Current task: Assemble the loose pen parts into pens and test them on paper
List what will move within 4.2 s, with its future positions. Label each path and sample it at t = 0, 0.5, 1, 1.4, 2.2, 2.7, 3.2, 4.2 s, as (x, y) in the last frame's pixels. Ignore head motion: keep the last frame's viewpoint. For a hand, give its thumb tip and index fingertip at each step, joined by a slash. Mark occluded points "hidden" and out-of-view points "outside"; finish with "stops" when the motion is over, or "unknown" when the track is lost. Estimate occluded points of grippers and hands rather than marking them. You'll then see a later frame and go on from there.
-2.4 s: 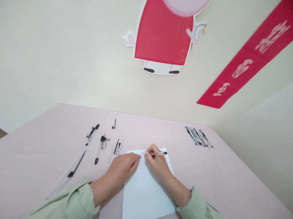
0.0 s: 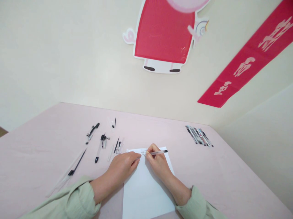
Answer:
clear pen with black end: (157, 153) (160, 150) (160, 156) (159, 157) (157, 151) (155, 151) (155, 151) (137, 148)
clear pen cap: hidden (135, 154) (135, 153) (135, 152) (137, 150) (140, 152) (140, 152) (128, 142)
left hand: (138, 160)/(141, 161) (135, 157)/(138, 154) (139, 154)/(138, 155) (138, 152)/(138, 154) (139, 150)/(140, 149) (143, 153)/(143, 156) (143, 152)/(142, 155) (134, 143)/(132, 148)
right hand: (149, 154)/(149, 157) (150, 148)/(151, 153) (151, 149)/(145, 145) (152, 150)/(142, 147) (154, 146)/(155, 151) (153, 145)/(153, 152) (152, 146)/(151, 152) (146, 153)/(143, 151)

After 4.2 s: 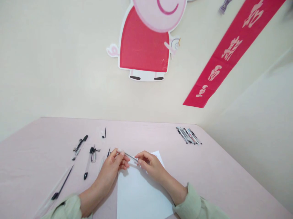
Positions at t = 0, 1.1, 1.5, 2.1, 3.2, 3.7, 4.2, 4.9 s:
clear pen with black end: (130, 156) (193, 135) hidden hidden hidden hidden hidden hidden
thin black ink refill: (105, 132) (105, 132) (105, 132) (105, 132) (105, 132) (105, 132) (115, 137) (132, 146)
left hand: (126, 152)/(124, 157) (135, 162)/(135, 167) (136, 166)/(136, 171) (130, 174)/(135, 175) (97, 132)/(92, 134) (100, 128)/(96, 125) unknown
right hand: (138, 161)/(136, 159) (193, 138)/(191, 136) (178, 137)/(176, 136) (131, 152)/(128, 153) (131, 153)/(127, 155) (131, 153)/(126, 156) (131, 153)/(126, 156) (133, 148)/(133, 151)

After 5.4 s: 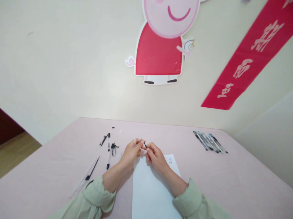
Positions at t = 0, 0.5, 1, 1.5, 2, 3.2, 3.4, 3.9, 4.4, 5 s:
thin black ink refill: (145, 145) (146, 145) (149, 142) (149, 141) (150, 141) (147, 143) (145, 143) (139, 139) (135, 139) (135, 139)
clear pen barrel: (138, 143) (137, 143) (138, 143) (138, 145) (137, 142) (141, 143) (143, 143) (144, 139) (142, 140) (142, 140)
left hand: (145, 141)/(144, 144) (146, 142)/(145, 145) (146, 143)/(147, 143) (136, 134)/(142, 143) (140, 140)/(140, 139) (139, 138)/(141, 140) (141, 141)/(143, 143) (135, 138)/(138, 138) stops
right hand: (147, 148)/(145, 151) (148, 146)/(146, 150) (150, 145)/(149, 149) (151, 144)/(149, 146) (152, 144)/(149, 142) (153, 147)/(148, 143) (153, 149)/(148, 140) (156, 143)/(155, 140) (153, 146)/(150, 142) (152, 146)/(149, 141)

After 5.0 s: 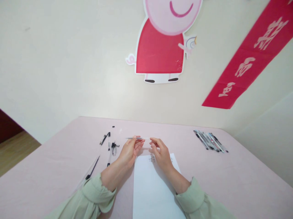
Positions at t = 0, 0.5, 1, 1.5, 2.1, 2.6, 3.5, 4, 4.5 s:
thin black ink refill: (136, 138) (141, 141) (142, 140) (142, 141) (141, 138) (140, 139) (135, 140) stops
clear pen barrel: (142, 139) (146, 142) (148, 142) (148, 142) (146, 140) (144, 142) stops
small black end plug: (114, 127) (114, 127) hidden hidden (152, 143) stops
left hand: (136, 137)/(139, 138) (143, 141)/(147, 145) (116, 128)/(119, 127) (123, 129)/(127, 128) (151, 143)/(150, 142) (150, 145)/(149, 144) (146, 142)/(144, 140) stops
right hand: (153, 145)/(150, 140) (153, 144)/(149, 142) (152, 143)/(150, 142) (152, 143)/(149, 142) (152, 143)/(149, 141) (151, 146)/(150, 144) (155, 143)/(154, 144) (153, 144)/(153, 145) (153, 145)/(152, 145)

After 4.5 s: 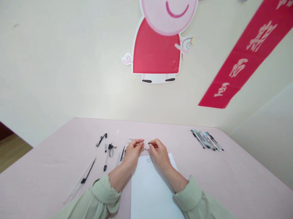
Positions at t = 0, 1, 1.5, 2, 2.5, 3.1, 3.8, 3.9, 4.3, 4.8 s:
thin black ink refill: (133, 140) (134, 139) (134, 140) (134, 139) (134, 139) (134, 139) (135, 139) (135, 139) (149, 137) (151, 139)
clear pen barrel: (141, 142) (142, 143) (142, 143) (142, 142) (142, 142) (142, 142) (142, 143) (143, 142) (153, 139) (155, 139)
small black end plug: (149, 144) (149, 145) (149, 144) (149, 144) (148, 144) (148, 144) (148, 145) (151, 144) (160, 141) (165, 139)
small clear pen tip: (118, 131) (118, 131) (118, 131) (118, 131) (118, 131) (118, 131) (118, 131) (118, 131) (118, 131) (133, 146)
left hand: (144, 143)/(142, 141) (145, 144)/(144, 141) (144, 144)/(144, 142) (144, 144)/(144, 142) (144, 144)/(143, 141) (144, 144)/(143, 142) (145, 144)/(144, 142) (145, 144)/(145, 143) (141, 141)/(140, 141) (121, 132)/(120, 131)
right hand: (151, 145)/(149, 146) (151, 143)/(151, 150) (150, 144)/(151, 150) (151, 144)/(151, 150) (150, 143)/(150, 150) (150, 144)/(151, 151) (150, 143)/(150, 149) (148, 145)/(148, 148) (156, 140)/(156, 141) (158, 138)/(160, 139)

